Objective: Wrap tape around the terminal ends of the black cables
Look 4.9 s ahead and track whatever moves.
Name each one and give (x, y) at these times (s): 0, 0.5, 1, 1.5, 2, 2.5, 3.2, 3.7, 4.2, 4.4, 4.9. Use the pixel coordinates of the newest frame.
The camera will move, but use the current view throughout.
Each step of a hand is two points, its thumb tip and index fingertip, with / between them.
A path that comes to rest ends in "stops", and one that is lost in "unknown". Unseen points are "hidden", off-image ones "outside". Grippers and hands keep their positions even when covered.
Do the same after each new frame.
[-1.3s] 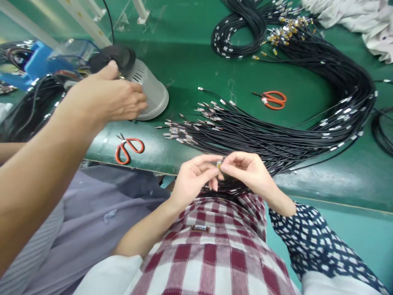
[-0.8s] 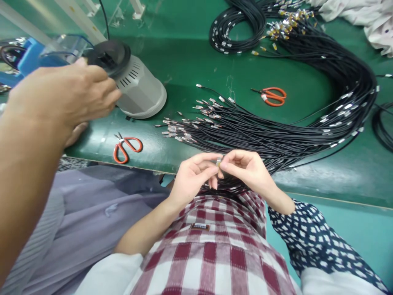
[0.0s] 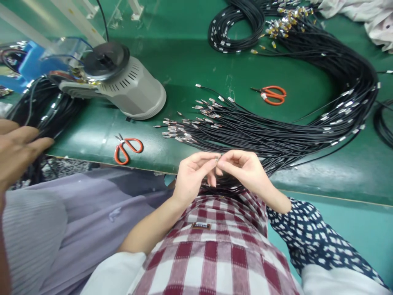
black cable with yellow-taped terminal: (218, 162) (215, 163) (217, 166) (214, 163) (215, 163) (217, 163) (238, 181) (251, 170) (260, 176) (262, 180) (263, 182)
orange-handled scissors: (270, 94) (270, 94) (270, 94) (270, 94) (270, 94) (270, 94) (270, 94) (280, 105) (305, 185) (301, 192) (296, 192)
left hand: (218, 161)/(219, 157) (220, 168)/(212, 167) (221, 168)/(218, 171) (216, 164)/(211, 163) (216, 162)/(210, 161) (219, 166)/(215, 167) (243, 189)/(235, 188) (249, 172)/(248, 176) (260, 175)/(258, 181) (259, 180)/(260, 187) (259, 182)/(261, 188)
right hand: (217, 164)/(220, 167) (217, 164)/(217, 165) (217, 165)/(219, 166) (214, 165)/(216, 166) (214, 164)/(217, 166) (218, 162)/(219, 165) (263, 109)/(259, 108) (280, 112)/(274, 106) (294, 196)/(304, 189) (291, 199)/(312, 196) (283, 194)/(295, 193)

